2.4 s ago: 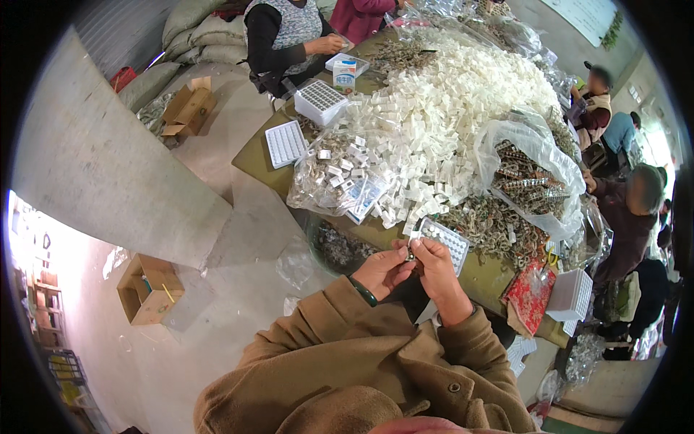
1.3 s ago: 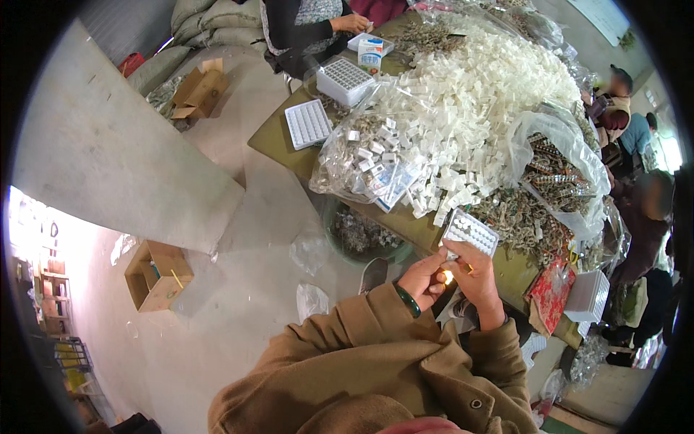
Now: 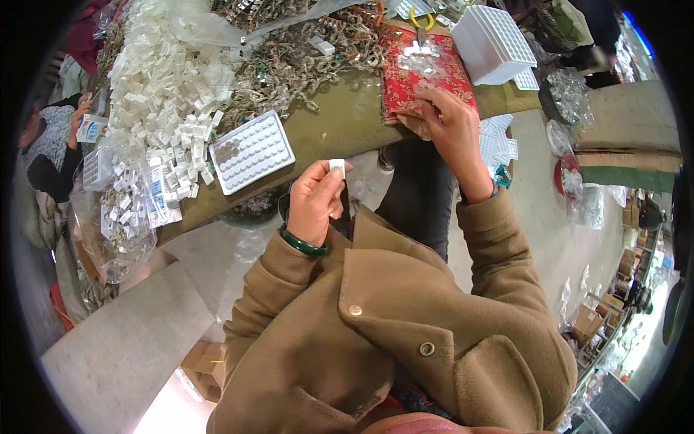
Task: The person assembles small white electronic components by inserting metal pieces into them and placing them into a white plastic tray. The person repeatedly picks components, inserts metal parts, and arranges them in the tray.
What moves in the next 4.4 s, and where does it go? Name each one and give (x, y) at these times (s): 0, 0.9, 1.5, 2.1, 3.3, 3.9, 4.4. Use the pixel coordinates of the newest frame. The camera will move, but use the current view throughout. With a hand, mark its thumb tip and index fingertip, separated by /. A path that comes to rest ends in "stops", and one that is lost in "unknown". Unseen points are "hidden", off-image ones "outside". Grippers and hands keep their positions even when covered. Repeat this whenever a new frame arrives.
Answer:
small white battery case with light wire: (337, 168) (340, 172) (356, 162) (336, 148) (306, 158) (307, 163) (307, 170)
left hand: (338, 170)/(350, 170) (341, 172)/(351, 172) (344, 156)/(365, 153) (317, 141)/(339, 149) (289, 155)/(308, 156) (294, 160)/(310, 164) (298, 163)/(308, 172)
right hand: (421, 105)/(422, 98) (419, 94)/(422, 89) (426, 90)/(422, 90) (354, 143)/(354, 139) (331, 138)/(326, 138) (320, 158)/(316, 155) (316, 164)/(311, 160)

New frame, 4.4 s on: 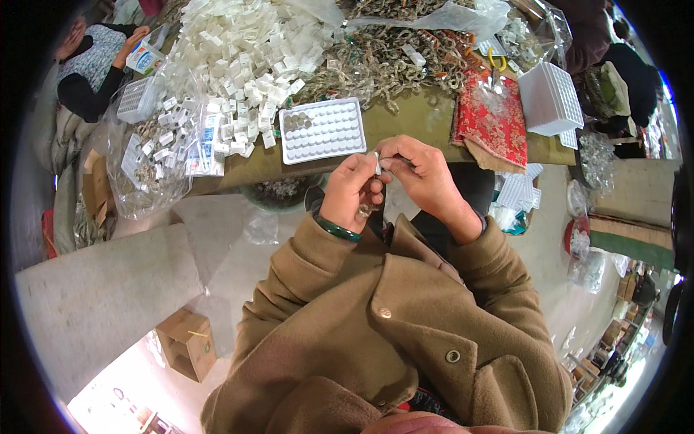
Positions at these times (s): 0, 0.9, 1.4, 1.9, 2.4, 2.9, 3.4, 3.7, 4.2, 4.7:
small white battery case with light wire: (377, 164) (363, 179) (363, 187) (356, 191) (343, 183) (328, 175) (313, 166) (318, 169) (318, 177) (319, 186)
coiled light wire with green circuit board: hidden hidden hidden hidden hidden (351, 25) (396, 69) (338, 141) (355, 151) (345, 148)
left hand: (370, 154)/(376, 166) (368, 154)/(380, 157) (371, 159)/(383, 165) (362, 165)/(372, 167) (357, 153)/(369, 159) (352, 155)/(365, 162) (328, 148)/(338, 138) (334, 152)/(346, 144) (344, 163)/(346, 161) (342, 162)/(342, 159)
right hand: (389, 161)/(385, 155) (405, 68)/(407, 67) (376, 97)/(372, 90) (372, 69)/(367, 57) (370, 38)/(368, 34) (350, 24)/(346, 18) (379, 52)/(365, 42) (354, 147)/(336, 138) (373, 144)/(365, 134) (352, 152)/(352, 145)

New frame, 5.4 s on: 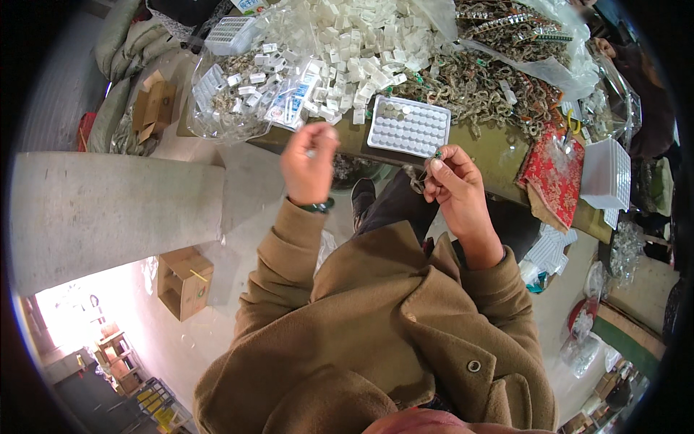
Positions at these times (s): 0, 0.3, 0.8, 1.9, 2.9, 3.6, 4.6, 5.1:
small white battery case with light wire: (311, 153) hidden hidden hidden hidden (361, 182) (359, 177) (361, 174)
coiled light wire with green circuit board: (421, 174) (419, 173) (423, 184) (427, 196) (423, 166) (414, 163) (393, 167) (395, 166)
small white hinged battery case: hidden hidden (359, 130) (409, 145) (394, 147) (386, 147) (378, 135) (380, 131)
left hand: (331, 131)/(329, 125) (320, 107)/(325, 121) (350, 128)/(355, 128) (405, 163)/(407, 148) (387, 151)/(395, 146) (369, 147)/(381, 145) stops
right hand: (435, 160)/(439, 160) (427, 162)/(432, 162) (429, 159)/(429, 157) (426, 169)/(426, 168) (420, 164)/(425, 158) (403, 169)/(413, 155) (418, 110)/(417, 100) (415, 120)/(413, 118)

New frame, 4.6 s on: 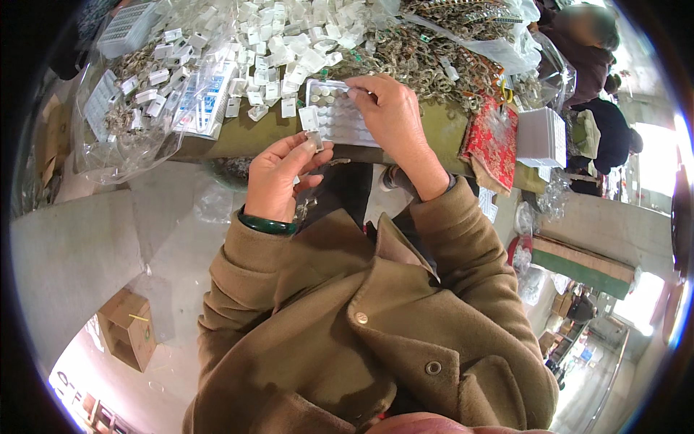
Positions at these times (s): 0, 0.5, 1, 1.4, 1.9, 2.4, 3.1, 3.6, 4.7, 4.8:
small white battery case with light wire: (296, 180) (298, 175) (295, 175) (296, 176) (294, 178) (292, 179) hidden hidden (406, 205) (406, 205)
coiled light wire with green circuit board: (334, 162) (336, 160) (337, 159) (339, 161) (325, 165) (331, 164) (340, 162) hidden (439, 195) (440, 190)
small white hinged battery case: (311, 127) (314, 122) (309, 123) (308, 126) (312, 126) (305, 131) (317, 131) (327, 142) (434, 160) (432, 162)
left hand: (307, 143)/(313, 135) (307, 138)/(314, 132) (303, 140)/(310, 131) (302, 141)/(309, 133) (307, 146)/(311, 132) (300, 142)/(306, 138) (316, 140)/(320, 134) (329, 152)/(324, 137) (416, 162)/(421, 164) (415, 161)/(421, 162)
right hand: (356, 92)/(353, 81) (353, 104)/(349, 102) (347, 106)/(345, 102) (340, 113)/(341, 108) (327, 138)/(328, 126) (342, 110)/(335, 104) (341, 132)/(341, 123) (348, 144)/(344, 142) (447, 158)/(429, 149) (446, 162)/(428, 149)

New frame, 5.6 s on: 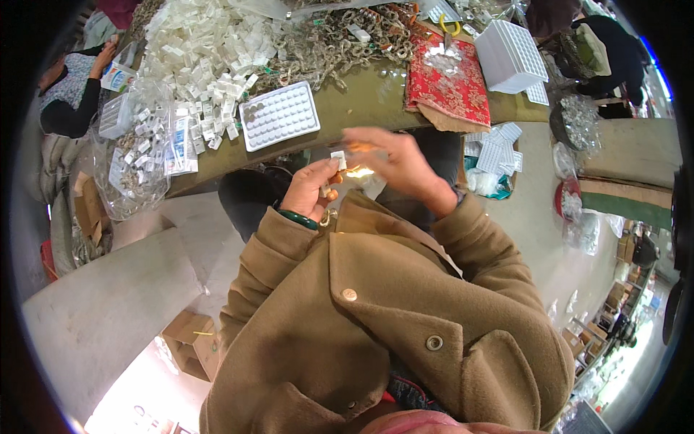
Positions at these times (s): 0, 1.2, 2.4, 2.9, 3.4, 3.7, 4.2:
coiled light wire with green circuit board: (360, 171) (334, 180) (283, 177) hidden hidden hidden hidden
small white hinged battery case: (338, 161) (338, 135) (267, 130) hidden hidden hidden hidden
coiled light wire with green circuit board: hidden hidden hidden (288, 59) (317, 53) (303, 116) (285, 162)
left hand: (333, 160)/(345, 163) (326, 139)/(340, 142) (272, 122)/(289, 120) (125, 123)/(118, 110) (280, 116)/(282, 94) (300, 120)/(295, 101) (289, 145)/(290, 148)
right hand: (362, 153)/(356, 134) (348, 133)/(346, 131) (297, 92)/(295, 90) (289, 65)/(282, 55) (314, 60)/(311, 50) (300, 101)/(299, 90) (305, 143)/(290, 131)

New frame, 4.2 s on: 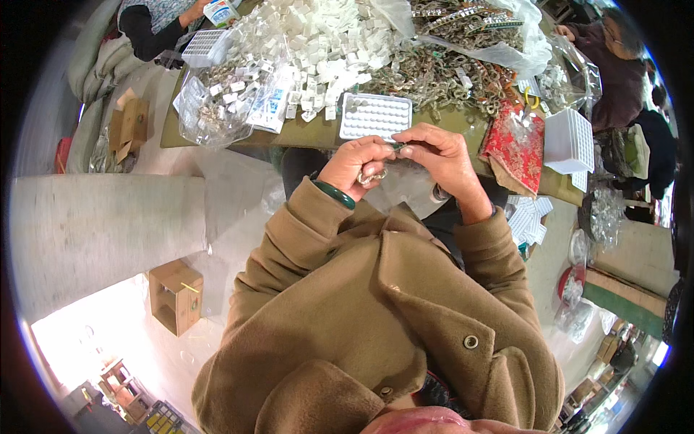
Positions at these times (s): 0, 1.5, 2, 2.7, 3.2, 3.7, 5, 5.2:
coiled light wire with green circuit board: (380, 161) (391, 139) (389, 148) (388, 158) (385, 150) (387, 134) (390, 167) (387, 156)
small white hinged battery case: hidden hidden hidden (308, 73) (362, 116) (379, 143) (374, 125) (366, 128)
left hand: (387, 147)/(388, 150) (326, 74)/(316, 78) (309, 88)/(302, 91) (314, 72)/(305, 66) (354, 117)/(350, 111) (369, 141)/(374, 136) (372, 134)/(371, 128) (362, 134)/(363, 131)
right hand: (403, 152)/(396, 137) (396, 129)/(399, 129) (389, 132)/(392, 134) (385, 139)/(388, 141) (384, 127)/(387, 127) (392, 135)/(393, 129) (380, 139)/(379, 138) (383, 142)/(379, 131)

